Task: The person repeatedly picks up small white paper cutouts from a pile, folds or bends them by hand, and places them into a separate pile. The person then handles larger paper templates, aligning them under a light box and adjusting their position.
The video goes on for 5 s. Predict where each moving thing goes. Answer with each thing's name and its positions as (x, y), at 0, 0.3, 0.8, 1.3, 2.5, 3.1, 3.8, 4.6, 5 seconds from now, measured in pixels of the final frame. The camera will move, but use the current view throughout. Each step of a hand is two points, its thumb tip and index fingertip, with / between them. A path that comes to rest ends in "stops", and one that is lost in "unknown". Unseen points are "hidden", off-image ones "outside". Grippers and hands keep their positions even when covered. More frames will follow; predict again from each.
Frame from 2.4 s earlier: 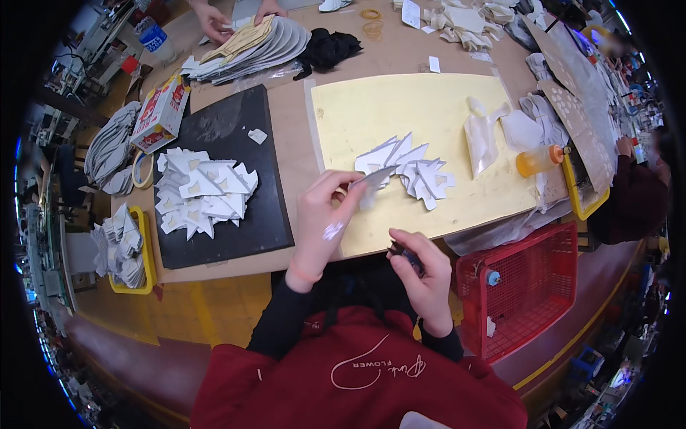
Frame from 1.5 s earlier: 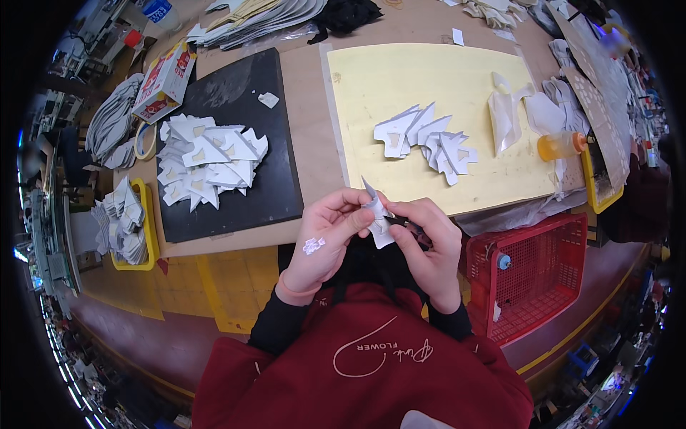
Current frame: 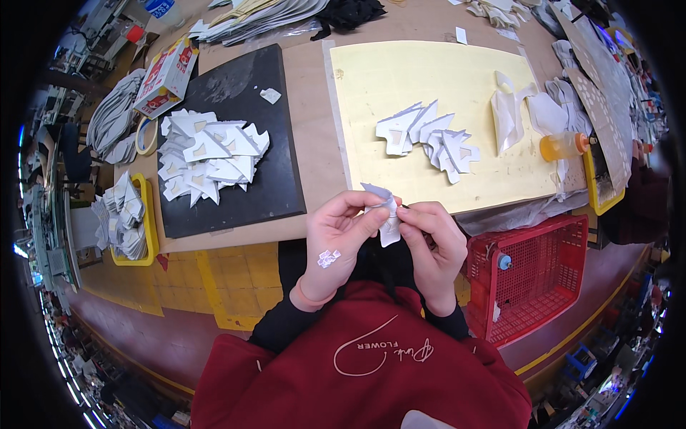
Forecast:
small white cutout: (387, 214) (387, 214) (389, 215) (389, 216) (228, 145) stops
small white cutout: (396, 130) (396, 130) (396, 130) (396, 130) (393, 146) (373, 213) (378, 217) (391, 234) (390, 241)
black thread snips: (407, 209) (405, 206) (407, 206) hidden hidden (401, 233) (415, 228) (429, 233) (428, 232)
left hand: (380, 215)/(382, 202) (382, 211)/(381, 201) (383, 213)/(383, 201) (374, 205)/(373, 199) (389, 154)/(382, 142) (374, 223)/(370, 162) (376, 239)/(386, 204) (379, 234)/(390, 213) (376, 236)/(388, 221)
right hand: (397, 225)/(398, 208) (398, 220)/(398, 205) (401, 221)/(398, 204) (414, 217)/(402, 200) (394, 247)/(392, 217) (386, 240)/(378, 206) (392, 230)/(383, 230) (399, 229)/(397, 218) (396, 237)/(393, 223)

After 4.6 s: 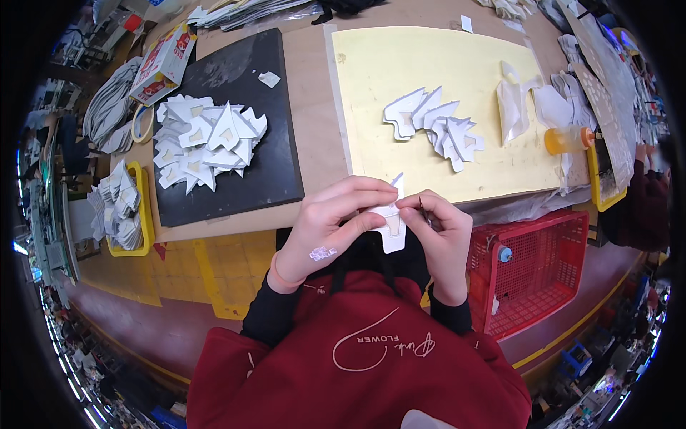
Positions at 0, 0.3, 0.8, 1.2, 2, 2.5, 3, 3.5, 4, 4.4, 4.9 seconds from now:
small white cutout: (392, 220) (391, 227) (383, 222) (375, 230) (442, 238) (510, 265) (516, 270) (492, 246) (353, 140) (194, 134) (187, 138)
black thread snips: (431, 220) (430, 218) (405, 217) (390, 224) hidden hidden (530, 284) (474, 236) (403, 184) (350, 149) (365, 144)
left hand: (379, 220)/(391, 199) (376, 222)/(389, 206) (374, 213)/(373, 207) (369, 220)/(368, 212) (436, 226)/(437, 218) (504, 251)/(510, 245) (507, 259)/(523, 257) (477, 244)/(519, 220) (343, 152)/(335, 107) (188, 146)/(181, 137) (191, 147)/(162, 137)
right hand: (400, 215)/(399, 204) (397, 223)/(394, 208) (400, 225)/(396, 191) (391, 228)/(383, 211) (448, 239)/(447, 221) (506, 258)/(512, 248) (510, 275)/(516, 257) (492, 256)/(489, 235) (344, 231)/(320, 209) (357, 160)/(349, 131) (259, 177)/(248, 117)

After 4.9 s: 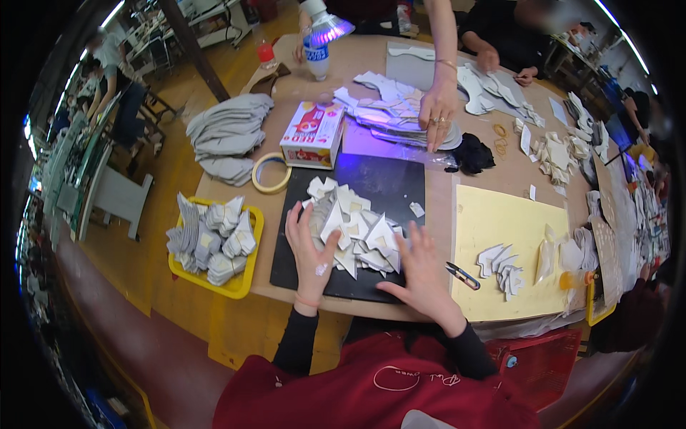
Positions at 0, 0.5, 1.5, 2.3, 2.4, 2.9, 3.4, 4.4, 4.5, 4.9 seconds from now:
pile of small white cutouts: (352, 228) (333, 216) (336, 223) stops
red and white cardboard box: (313, 134) (313, 134) (313, 134) (313, 134) (313, 134) (314, 135) (296, 117) stops
thin white marking pen: hidden hidden hidden hidden hidden (499, 188) (493, 158) hidden hidden hidden
tan pattern template: hidden hidden hidden hidden hidden (414, 108) (414, 108) (479, 128) (494, 140) (496, 165)
black cloth: (472, 154) (472, 154) (472, 154) (472, 154) (472, 154) (472, 154) (472, 154) (472, 154) (484, 175) (480, 181)
left hand: (336, 231)/(308, 207) (330, 235)/(306, 214) (296, 254)/(292, 246) (307, 294)/(309, 289) (305, 288)/(307, 283) (327, 149)/(295, 111) (298, 132)/(291, 113) (395, 128)/(383, 129) (393, 127)/(378, 124) (372, 129)/(365, 108)
right hand: (382, 278)/(396, 233) (354, 260)/(359, 211) (404, 250)/(421, 225) (408, 125)/(403, 123) (407, 132)/(389, 123) (488, 222)/(490, 211) (473, 195)/(473, 180) (475, 139)/(478, 132) (491, 146)/(494, 140) (498, 179)/(507, 158)

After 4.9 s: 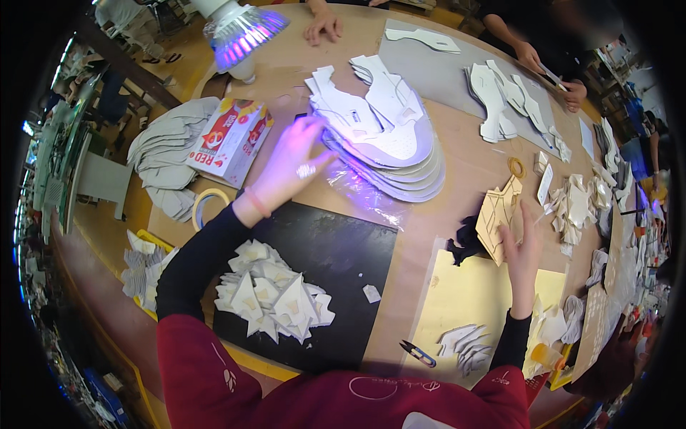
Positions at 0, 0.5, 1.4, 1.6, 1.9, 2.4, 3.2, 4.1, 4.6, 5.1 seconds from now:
thin white marking pen: hidden hidden hidden hidden hidden (400, 296) (400, 296) (395, 263) (417, 310) (444, 373)
clear plastic bag: (364, 196) (364, 196) (364, 196) (364, 196) (364, 196) (364, 196) (364, 196) (364, 196) (429, 292) (450, 385)
left hand: (333, 158)/(327, 124) (390, 295)/(395, 256) (473, 317)/(490, 295) (467, 312)/(479, 288) (393, 296)/(397, 271) (290, 290)/(280, 267) (262, 277)/(258, 255) (362, 251)/(355, 223) (401, 314)/(409, 291) (430, 357)/(434, 361)
right hand: (495, 234)/(514, 208) (385, 347)/(401, 311) (460, 378)/(469, 375) (515, 392)/(519, 391) (511, 361)/(516, 358) (516, 357)/(518, 355) (528, 384)/(533, 379) (405, 297)/(403, 276) (453, 343)/(460, 342) (446, 391)/(453, 393)

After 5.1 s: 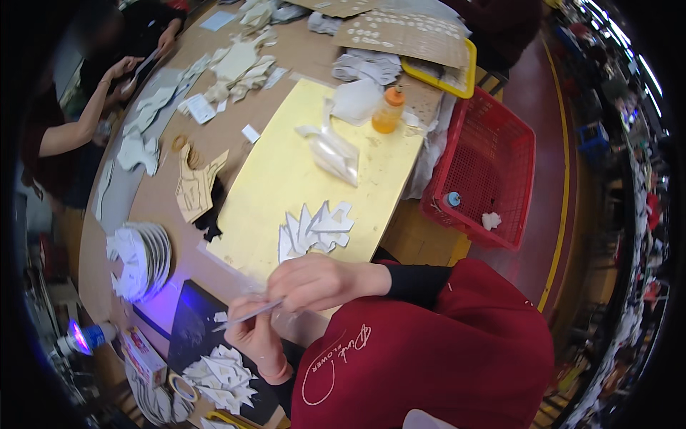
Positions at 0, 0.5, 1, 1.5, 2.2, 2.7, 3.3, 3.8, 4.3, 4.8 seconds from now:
thin white marking pen: (249, 314) (491, 151) (504, 143) (519, 134) (301, 165) (150, 212) (151, 218) (153, 212) hidden hidden
thick stack of white shoe uppers: (139, 261) (139, 261) (139, 261) (139, 261) (141, 260) (148, 261) (164, 253) (160, 245) (156, 247) (142, 235)
thin stack of white shoe uppers: hidden hidden hidden hidden hidden (133, 264) (137, 265) (135, 282) (141, 289) (151, 289)
clear plastic bag: (273, 309) (453, 148) hidden hidden hidden hidden hidden hidden hidden hidden
left hand: (268, 302)/(264, 305) (225, 329)/(225, 320) (207, 363)/(203, 352) (172, 354)/(169, 346) (160, 277)/(157, 270) (157, 293)/(155, 288) (139, 292)/(149, 289) (145, 302)/(150, 299) (156, 305)/(155, 300) (166, 306)/(160, 300)
right hand: (290, 309)/(291, 307) (467, 146)/(475, 143) (436, 135)/(431, 141) (493, 121)/(502, 124) (193, 209)/(191, 206) (151, 228)/(157, 218) (154, 237)/(158, 230) (154, 230)/(154, 213) (153, 247)/(153, 226) (181, 204)/(170, 178)

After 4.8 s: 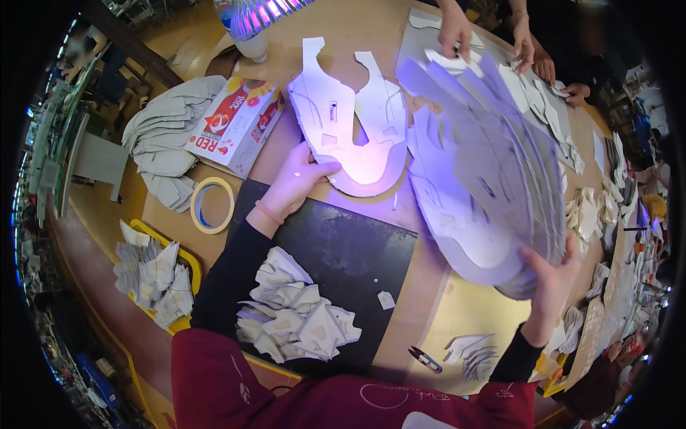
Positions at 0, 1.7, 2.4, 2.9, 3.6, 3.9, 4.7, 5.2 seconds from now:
tan pattern template: (515, 228) (515, 228) (515, 228) (550, 220) (450, 231) stops
tan perforated pattern template: hidden hidden hidden (523, 240) (518, 227) (530, 229) (357, 141) (369, 143)
thick stack of white shoe uppers: (491, 182) (563, 286) stops
left hand: (339, 165)/(335, 145) (327, 153)/(318, 128) (331, 154)/(326, 123) (331, 157)/(320, 121) (331, 151)/(331, 134) (366, 193)/(369, 175) (323, 133)/(314, 116) (332, 145)/(319, 115)
right hand: (526, 250)/(546, 227) (572, 338)/(572, 314) (528, 294)/(547, 279) (562, 251)/(565, 247) (522, 272)/(536, 245) (545, 271)/(549, 258) (435, 160)/(398, 144) (430, 144)/(415, 123)

